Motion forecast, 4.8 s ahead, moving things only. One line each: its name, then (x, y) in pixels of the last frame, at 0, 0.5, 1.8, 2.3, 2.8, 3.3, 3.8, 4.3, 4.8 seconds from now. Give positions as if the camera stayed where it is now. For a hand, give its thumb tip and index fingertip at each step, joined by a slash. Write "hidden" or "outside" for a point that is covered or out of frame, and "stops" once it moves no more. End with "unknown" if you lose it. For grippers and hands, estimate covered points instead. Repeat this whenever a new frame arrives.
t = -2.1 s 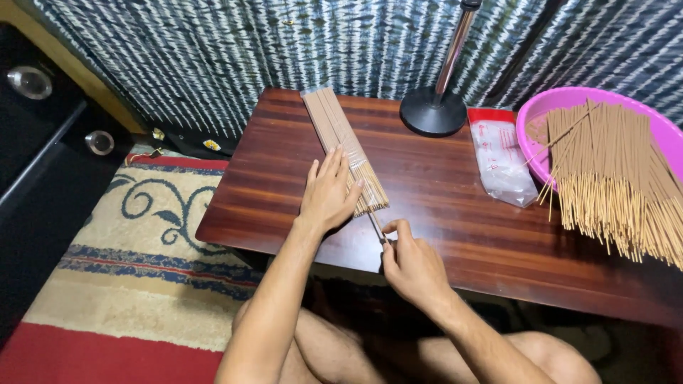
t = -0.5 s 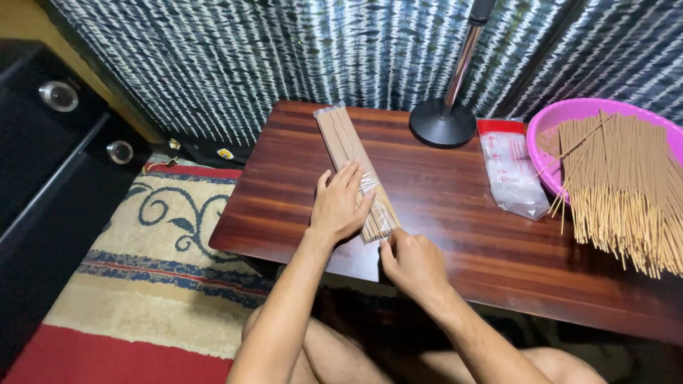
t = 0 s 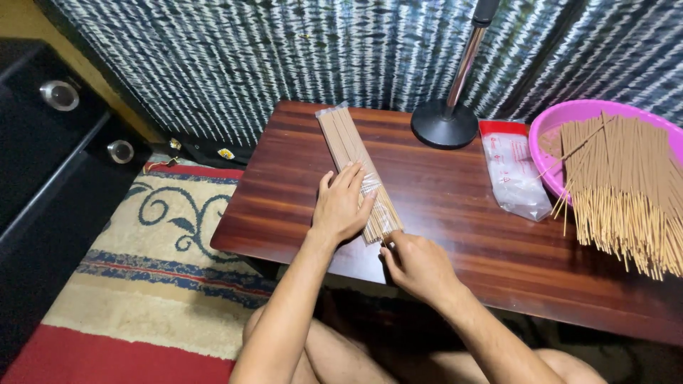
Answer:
right hand: (390, 252)/(389, 246) (384, 243)/(394, 242) (380, 240)/(398, 222) (392, 244)/(405, 212) (388, 238)/(403, 205) (404, 237)/(414, 206) (403, 232)/(411, 202) (396, 229)/(403, 210) (384, 236)/(390, 211)

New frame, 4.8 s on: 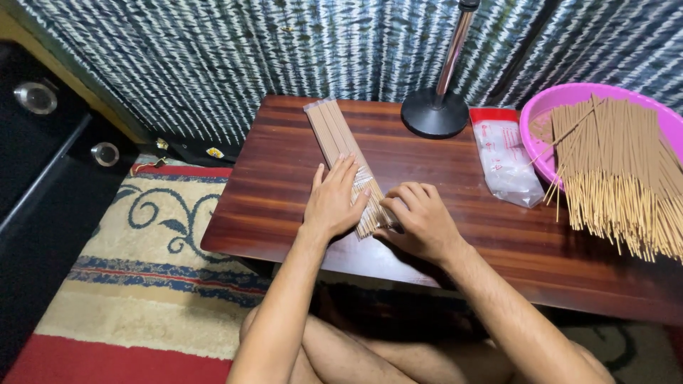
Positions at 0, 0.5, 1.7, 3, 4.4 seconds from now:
thin brown incense stick: (569, 131) (569, 131) (526, 162) (321, 176) (389, 226)
left hand: (367, 192)/(356, 166) (377, 190)/(372, 162) (481, 203)/(463, 208) (347, 188)/(348, 178) (369, 205)/(374, 199)
right hand: (375, 229)/(380, 203) (499, 251)/(518, 261) (544, 253)/(567, 272) (411, 233)/(399, 229) (396, 237)/(390, 229)

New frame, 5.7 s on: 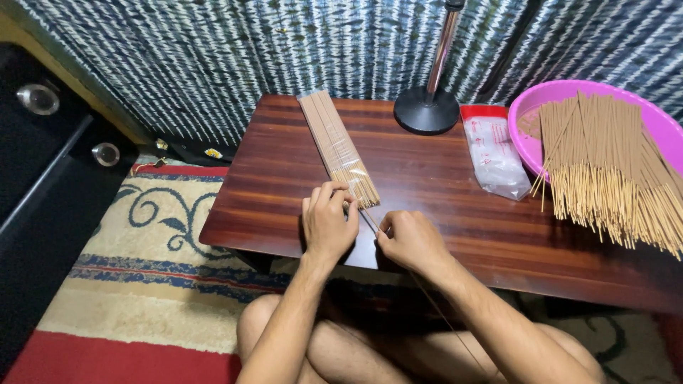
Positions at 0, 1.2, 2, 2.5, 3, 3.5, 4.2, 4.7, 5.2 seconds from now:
thin brown incense stick: (425, 290) (399, 281) (379, 264) (364, 240) (367, 229) (361, 223) (360, 219) hidden hidden
left hand: (354, 206)/(351, 206) (364, 212)/(351, 213) (356, 182)/(343, 158) stops
right hand: (379, 235)/(386, 238) (376, 240)/(374, 233) (359, 228)/(367, 221) (356, 223)/(362, 216) (366, 234)/(371, 221) (369, 243)/(377, 244) (363, 229)/(371, 237) (366, 226)/(370, 221) (360, 220)/(367, 196)

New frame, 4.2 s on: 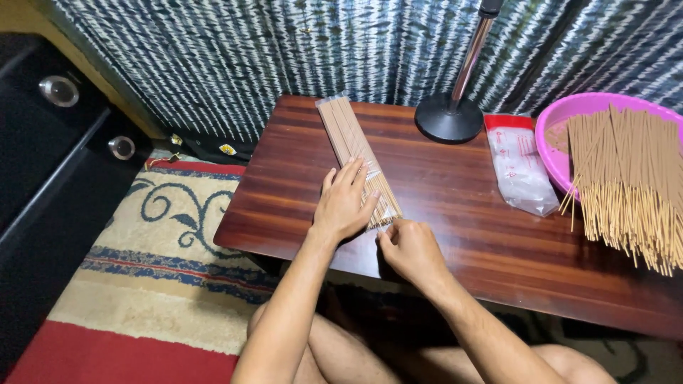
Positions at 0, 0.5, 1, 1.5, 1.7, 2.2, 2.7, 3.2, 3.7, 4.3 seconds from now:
right hand: (381, 237)/(390, 246) (385, 234)/(389, 230) (379, 229)/(388, 204) (380, 224)/(391, 194) (380, 226)/(392, 193) (386, 226)/(395, 197) (384, 225)/(395, 197) (384, 226)/(395, 198) (399, 221)/(403, 196) (387, 224)/(393, 200)

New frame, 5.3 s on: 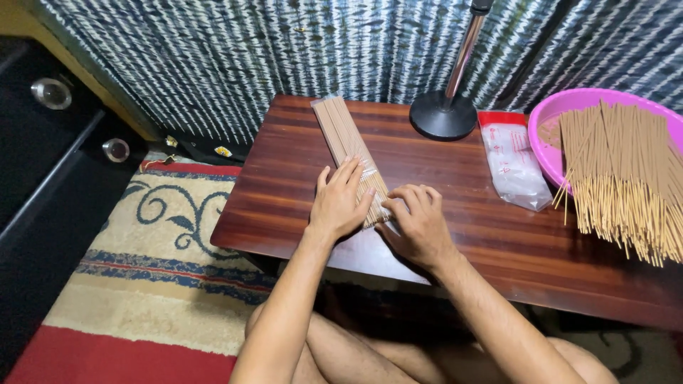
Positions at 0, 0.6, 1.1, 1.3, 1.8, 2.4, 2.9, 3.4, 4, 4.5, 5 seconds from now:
thin brown incense stick: hidden hidden hidden hidden hidden hidden hidden hidden hidden (580, 172) (527, 161)
left hand: (373, 191)/(362, 167) (373, 190)/(362, 166) (372, 189)/(362, 166) (373, 191)/(366, 166) (374, 193)/(370, 171) (374, 192)/(370, 170) (372, 192)/(369, 169) (372, 193)/(369, 170) (527, 210)/(513, 210) (548, 197)/(536, 206) (484, 221)/(477, 225)
right hand: (379, 222)/(383, 204) (373, 225)/(375, 199) (372, 228)/(378, 197) (399, 220)/(405, 189) (399, 216)/(405, 182) (382, 224)/(389, 181) (377, 223)/(380, 183) (388, 230)/(397, 194) (552, 253)/(564, 264) (550, 254)/(561, 263) (515, 247)/(518, 248)

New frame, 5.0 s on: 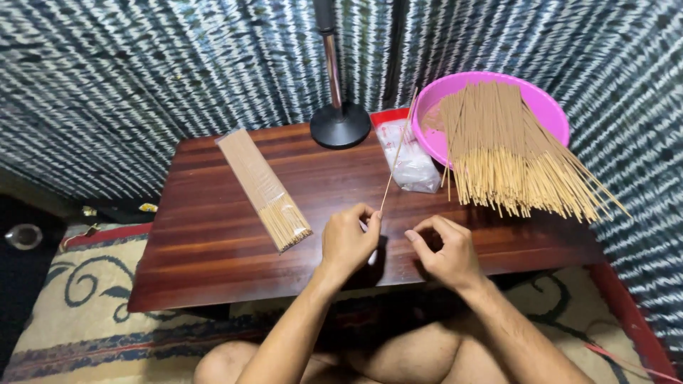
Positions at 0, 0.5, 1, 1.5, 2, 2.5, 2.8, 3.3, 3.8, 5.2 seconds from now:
thin brown incense stick: (397, 155) (268, 158) (228, 217) (242, 235) (283, 238) (302, 248) (362, 291) (361, 305) (347, 310) (321, 297)
left hand: (377, 217)/(374, 223) (303, 252)/(304, 256) (275, 229)/(277, 218) (243, 231)/(251, 217) (250, 225)/(255, 215) (279, 228)/(285, 219) (282, 258)/(268, 230) (280, 248)/(276, 248) (282, 249)/(271, 250) (274, 223)/(264, 201)
right hand: (410, 233)/(413, 233) (315, 237)/(311, 231) (309, 261)/(307, 249) (307, 257)/(304, 254) (308, 252)/(302, 246) (302, 253)/(300, 246) (319, 261)/(322, 257) (319, 277)/(323, 272) (304, 264)/(309, 263) (291, 258)/(297, 248)

